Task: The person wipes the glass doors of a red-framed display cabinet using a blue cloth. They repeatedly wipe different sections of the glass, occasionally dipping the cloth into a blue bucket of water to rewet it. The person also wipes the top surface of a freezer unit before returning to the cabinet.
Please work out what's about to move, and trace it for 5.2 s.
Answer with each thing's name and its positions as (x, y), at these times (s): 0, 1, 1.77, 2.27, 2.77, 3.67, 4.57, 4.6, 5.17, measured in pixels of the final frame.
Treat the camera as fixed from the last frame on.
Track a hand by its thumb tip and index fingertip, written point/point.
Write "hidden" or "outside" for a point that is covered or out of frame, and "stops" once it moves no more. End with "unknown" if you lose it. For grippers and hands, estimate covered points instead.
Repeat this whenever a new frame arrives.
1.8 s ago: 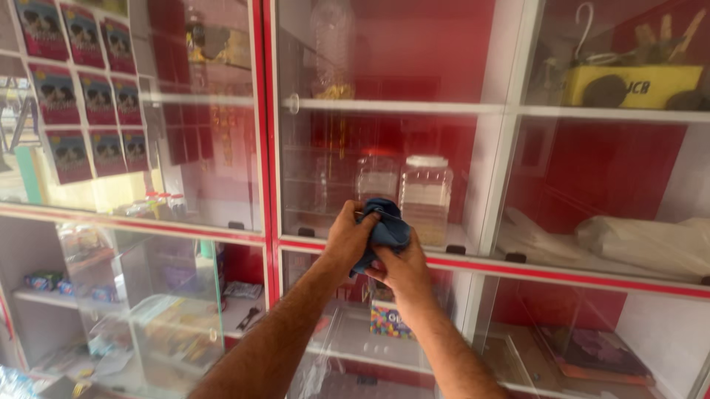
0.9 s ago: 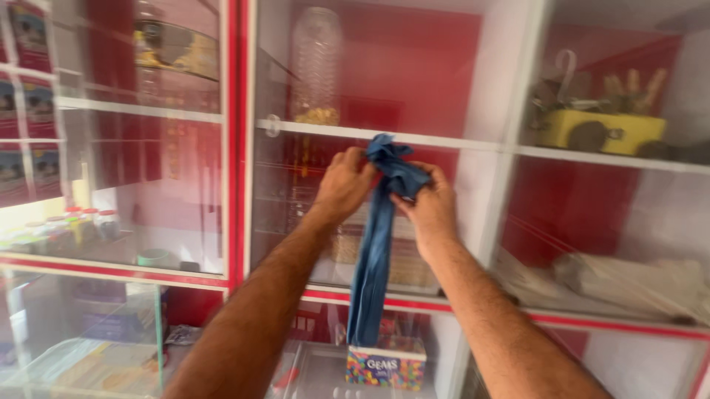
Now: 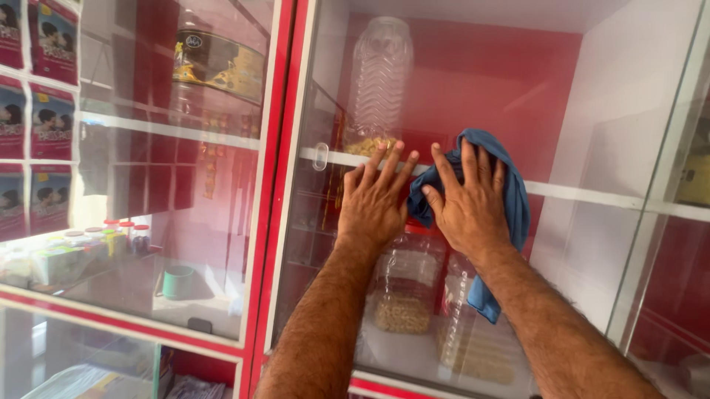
blue cloth: (494, 188) (456, 153) (377, 83) (381, 49) (402, 48) (475, 99) (601, 169) (596, 169) (637, 236)
left hand: (407, 197)/(413, 154) (362, 166)/(328, 131) (353, 167)/(333, 133) (348, 170)/(332, 136) (347, 167)/(332, 134) (397, 152)/(390, 118) (403, 139)/(400, 96) (402, 139)/(399, 95) (424, 209)/(413, 166)
right hand: (421, 190)/(435, 147) (401, 153)/(400, 110) (356, 61)/(358, 20) (381, 10)/outside (395, 21)/outside (439, 110)/(451, 63) (528, 116)/(554, 102) (528, 116)/(554, 102) (543, 247)/(540, 213)

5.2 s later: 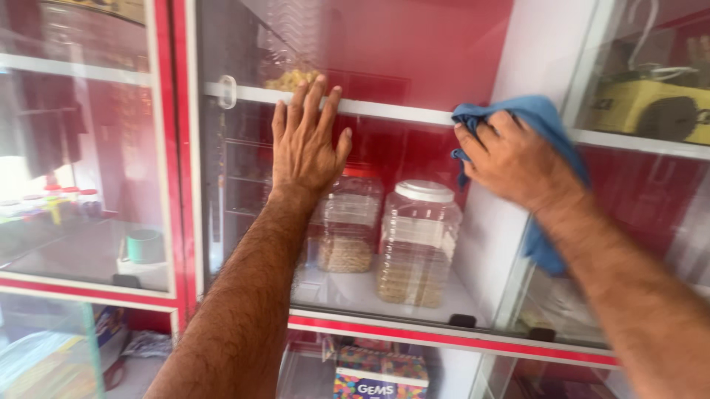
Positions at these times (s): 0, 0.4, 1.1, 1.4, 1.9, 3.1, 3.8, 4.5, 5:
blue cloth: (541, 139) (461, 88) (406, 309) (458, 230) (630, 168) (448, 214) (442, 214) (407, 293) (349, 246)
left hand: (349, 131)/(333, 85) (384, 129)/(352, 85) (421, 202)/(385, 155) (415, 206)/(383, 165) (453, 228)/(450, 183) (415, 261)/(395, 228) (359, 257)/(328, 236) (335, 245)/(369, 255) (311, 214)/(310, 196)
right hand: (463, 160)/(459, 125) (414, 125)/(418, 77) (342, 295)/(333, 274) (375, 260)/(366, 245) (544, 186)/(556, 163) (436, 240)/(413, 228) (390, 244)/(376, 213) (372, 234)/(357, 235) (348, 214)/(337, 180)

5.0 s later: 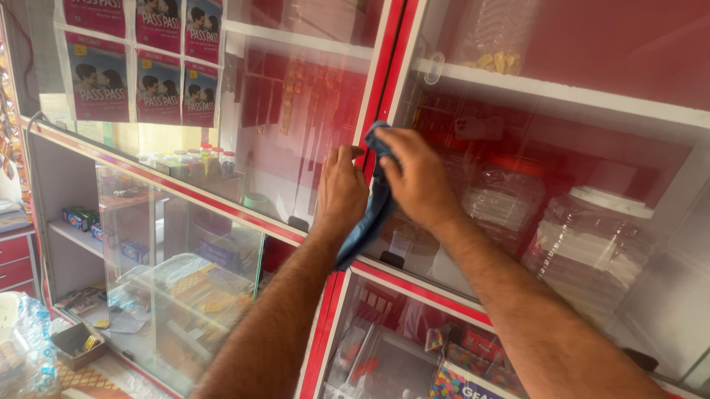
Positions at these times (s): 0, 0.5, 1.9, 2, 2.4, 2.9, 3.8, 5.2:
blue cloth: (378, 194) (358, 98) (366, 19) (369, 37) (385, 89) (361, 220) (468, 304) outside
left hand: (355, 164)/(358, 149) (342, 118)/(339, 88) (373, 107)/(352, 72) (374, 115)/(355, 78) (367, 138)/(361, 119) (354, 251)/(345, 222) (448, 361)/(451, 314) outside/(668, 389)
right hand: (382, 165)/(379, 134) (356, 113)/(354, 82) (351, 56)/(355, 26) (353, 76)/(355, 44) (369, 129)/(365, 96) (355, 252)/(347, 229) (470, 342)/(463, 323) outside

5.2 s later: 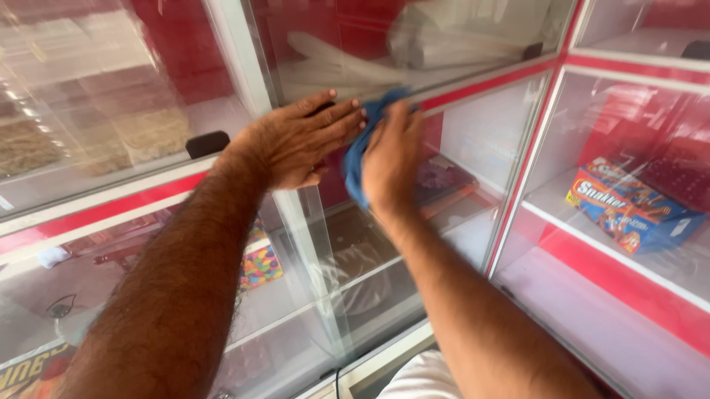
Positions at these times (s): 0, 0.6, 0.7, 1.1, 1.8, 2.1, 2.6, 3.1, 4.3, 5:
blue cloth: (364, 144) (409, 129) (421, 122) (487, 92) (325, 110) (229, 93) (254, 46) (257, 110) (234, 120) (250, 100)
left hand: (329, 177)/(365, 123) (376, 163)/(405, 115) (390, 156)/(410, 113) (417, 149)/(446, 102) (264, 119)/(272, 62) (217, 108)/(200, 43) (206, 101)/(184, 41) (196, 101)/(183, 34) (200, 101)/(182, 40) (208, 100)/(193, 46)
right hand: (383, 119)/(390, 106) (439, 97)/(451, 91) (454, 89)/(467, 83) (518, 75)/(533, 65) (315, 116)/(317, 95) (230, 70)/(214, 42) (220, 77)/(232, 28) (235, 142)/(250, 100) (238, 166)/(227, 140) (238, 132)/(241, 111)

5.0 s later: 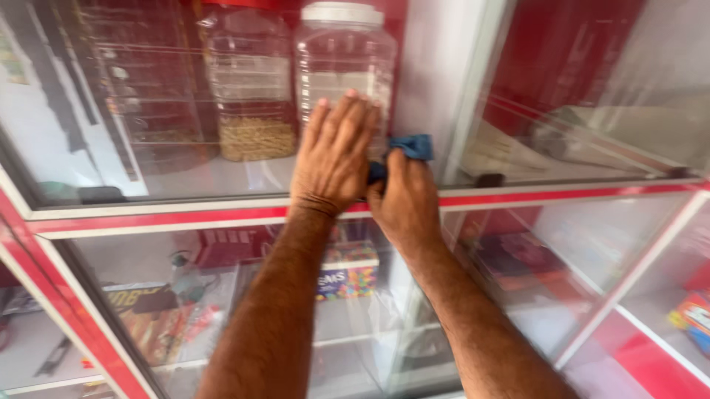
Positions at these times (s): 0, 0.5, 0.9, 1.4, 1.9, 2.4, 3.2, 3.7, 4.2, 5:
blue cloth: (399, 155) (393, 321) (391, 299) (396, 275) (395, 265) (409, 243) (414, 240) (416, 241) (418, 253) (416, 247)
left hand: (364, 148)/(372, 101) (336, 264)/(342, 226) (360, 252)/(366, 245) (388, 235)/(373, 218) (384, 254)/(365, 236) (371, 247)/(340, 203) (362, 257)/(334, 213) (359, 255)/(343, 217) (358, 265)/(344, 229) (357, 262)/(344, 224)
right hand: (377, 180)/(387, 163) (386, 303)/(385, 279) (402, 288)/(397, 259) (403, 288)/(416, 219) (418, 256)/(403, 217) (432, 227)/(416, 192) (421, 207)/(408, 184) (420, 207)/(411, 192) (432, 225)/(415, 200) (431, 223)/(416, 199)

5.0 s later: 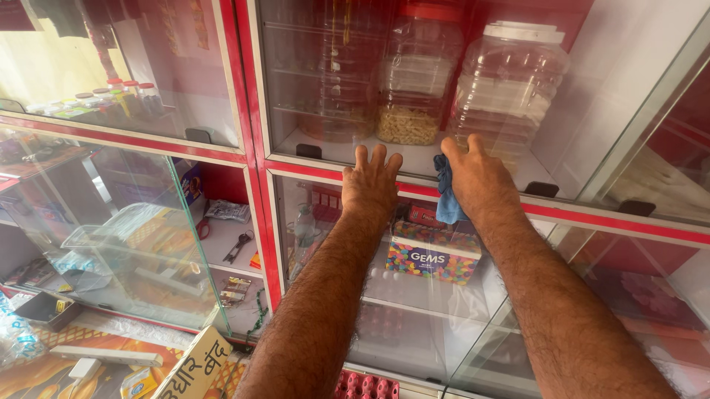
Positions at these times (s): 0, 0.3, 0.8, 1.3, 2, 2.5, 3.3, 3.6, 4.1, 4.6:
blue cloth: (445, 191) (446, 193) (447, 190) (445, 205) (480, 259) (462, 354) outside outside outside hidden
left hand: (393, 194)/(388, 162) (393, 194)/(389, 163) (385, 193)/(389, 163) (419, 199)/(402, 190) (459, 267)/(446, 242) (464, 374)/(432, 352) outside outside outside unknown
right hand: (462, 172)/(454, 149) (463, 170)/(454, 148) (461, 171)/(457, 149) (456, 194)/(464, 167) (499, 270)/(438, 266) (493, 352)/(459, 331) outside outside outside unknown

